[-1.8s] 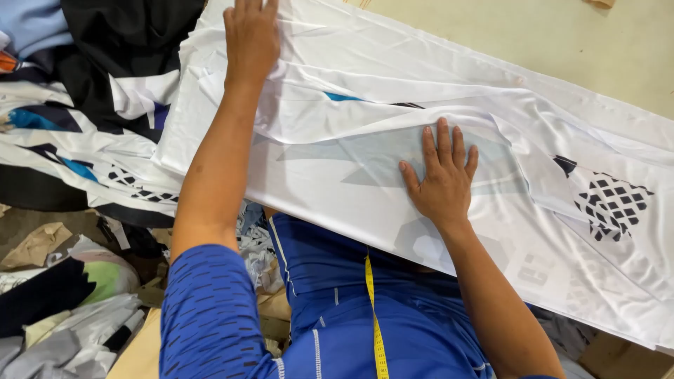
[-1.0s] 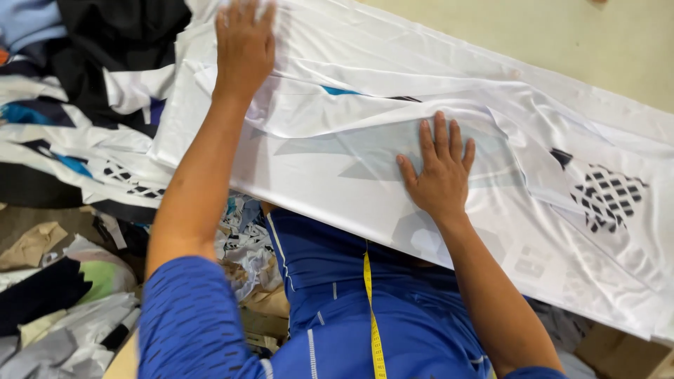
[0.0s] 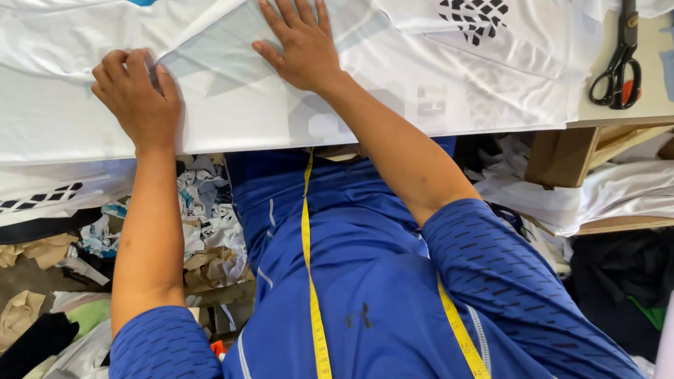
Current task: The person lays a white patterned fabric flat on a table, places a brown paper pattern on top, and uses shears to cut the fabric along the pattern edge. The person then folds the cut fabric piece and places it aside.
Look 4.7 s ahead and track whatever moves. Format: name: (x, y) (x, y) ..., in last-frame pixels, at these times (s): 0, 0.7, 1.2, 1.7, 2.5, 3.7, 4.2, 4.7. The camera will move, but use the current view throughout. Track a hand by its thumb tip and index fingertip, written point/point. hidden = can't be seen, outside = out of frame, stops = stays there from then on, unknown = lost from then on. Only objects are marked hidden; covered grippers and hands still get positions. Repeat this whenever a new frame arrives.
white patterned fabric: (274, 63) (302, 56) (316, 51) (321, 39) (316, 45) (338, 22) (344, 17) (334, 21)
left hand: (156, 68)/(147, 61) (154, 67)/(146, 55) (153, 73)/(135, 50) (149, 74)/(130, 49) (145, 79)/(127, 53) (123, 106)/(102, 82) (118, 105)/(102, 90) (109, 109)/(88, 100)
right hand: (255, 41)/outside (426, 44)/(436, 23) (512, 50)/(520, 44) (515, 11)/outside outside (562, 91)/(570, 99) (598, 88)/(599, 97) (566, 92)/(588, 81)

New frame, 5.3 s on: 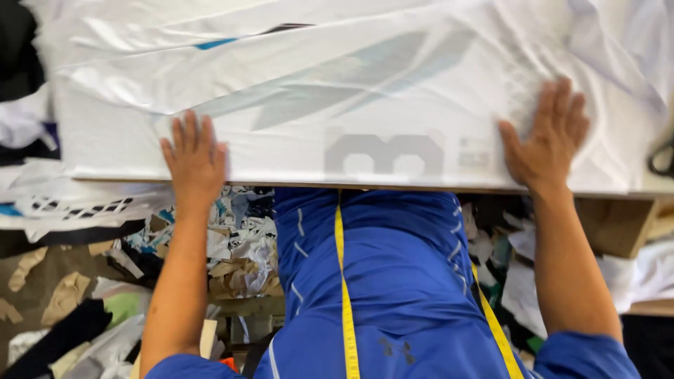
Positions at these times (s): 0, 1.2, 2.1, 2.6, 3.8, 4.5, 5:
white patterned fabric: (353, 100) (325, 98) (308, 83) (310, 83) (329, 83) (321, 85) (329, 90)
left hand: (222, 144)/(204, 113) (110, 45)/(88, 20) (123, 40)/(125, 43) (108, 30)/(109, 24) (227, 27)/(221, 1) (234, 41)/(224, 7) (269, 88)/(263, 61)
right hand: (504, 121)/(553, 81) (499, 119)/(554, 83) (500, 120)/(551, 79) (499, 118)/(555, 80) (501, 119)/(556, 84) (419, 37)/outside (418, 65)/(416, 58)

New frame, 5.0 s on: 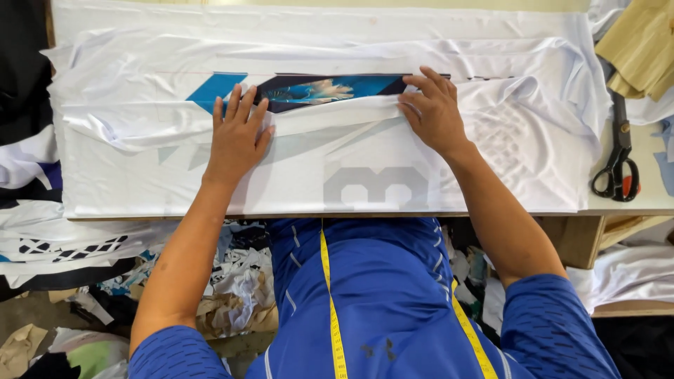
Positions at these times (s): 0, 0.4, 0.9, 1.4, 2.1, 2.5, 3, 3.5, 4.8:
white patterned fabric: (326, 126) (330, 126) (329, 131) (330, 121) (307, 119) (310, 125) (309, 120) (311, 125) (328, 124)
left hand: (271, 125)/(266, 102) (197, 137)/(183, 121) (119, 119)/(121, 120) (121, 53)/(125, 56) (142, 74)/(138, 94) (129, 60)/(124, 66) (164, 123)/(164, 104) (184, 111)/(179, 85) (187, 159)/(163, 133)
right hand: (402, 104)/(401, 99) (416, 120)/(414, 118) (428, 94)/(424, 87) (438, 57)/(436, 56) (452, 65)/(452, 74) (446, 54)/(449, 62) (399, 109)/(402, 85) (391, 125)/(396, 85) (402, 165)/(415, 132)

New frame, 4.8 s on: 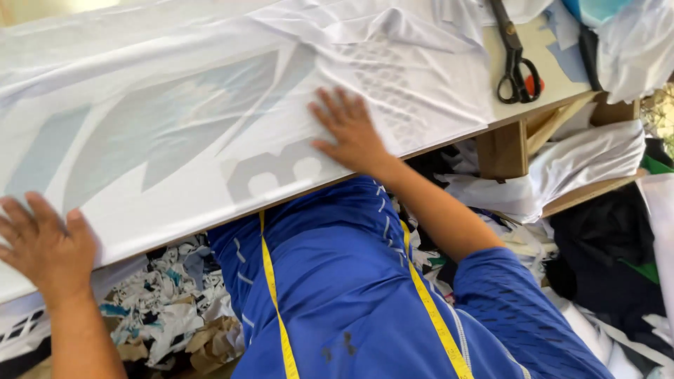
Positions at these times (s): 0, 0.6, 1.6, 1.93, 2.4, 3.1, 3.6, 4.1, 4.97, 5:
white patterned fabric: (216, 126) (230, 122) (227, 125) (225, 127) (235, 118) (249, 103) (236, 110) (237, 107) (234, 104) (234, 102)
left hand: (72, 214)/(26, 196) (76, 214)/(33, 194) (77, 220)/(35, 201) (109, 111)/(109, 90) (138, 59)/(144, 69) (224, 124)/(208, 94) stops
right hand: (312, 143)/(311, 105) (398, 25)/(410, 8) (418, 8)/outside (403, 10)/outside outside (449, 90)/(461, 65) (485, 89)/(488, 90) (498, 120)/(504, 105) (455, 12)/outside (456, 9)/outside

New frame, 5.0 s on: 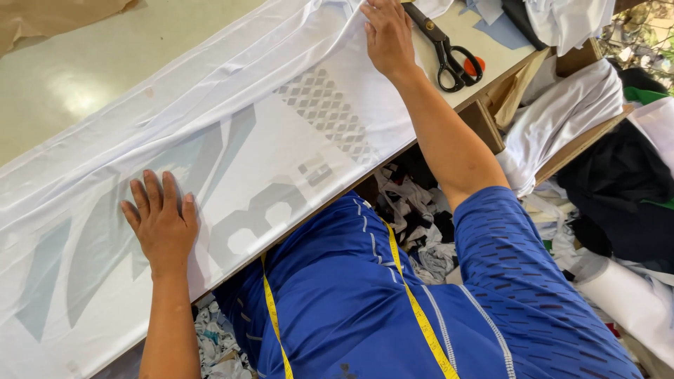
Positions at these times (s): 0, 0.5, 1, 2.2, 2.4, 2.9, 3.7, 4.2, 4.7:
white patterned fabric: (195, 174) (191, 177) (199, 185) (197, 175) (200, 175) (198, 175) (196, 180) (203, 177) (169, 189)
left hand: (185, 196)/(165, 174) (186, 197)/(166, 177) (158, 155)/(132, 130) (189, 165)/(175, 154) (189, 164)/(174, 153) (190, 164)/(176, 154) (190, 165)/(173, 149) (191, 162)/(174, 145) (212, 166)/(186, 141)
right hand: (370, 24)/(363, 6) (336, 17)/(334, 1) (317, 54)/(318, 22) (340, 51)/(344, 62) (348, 48)/(343, 35) (338, 77)/(347, 51) (347, 13)/(345, 12) (345, 16)/(344, 2) (321, 147)/(314, 103)

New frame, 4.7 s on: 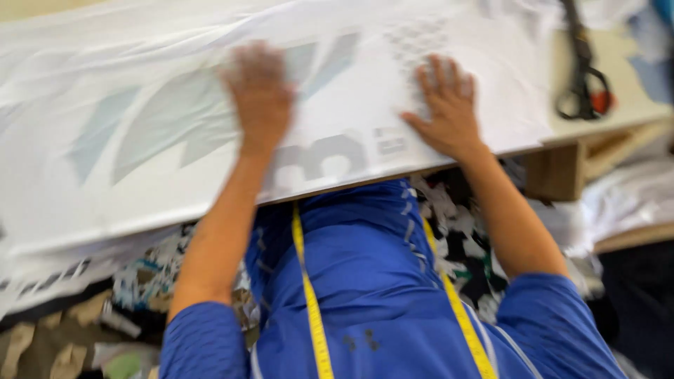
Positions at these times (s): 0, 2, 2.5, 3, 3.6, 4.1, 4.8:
brown paper pattern: hidden outside outside outside (253, 131) (276, 124) (283, 111)
left hand: (287, 87)/(275, 50) outside outside unknown

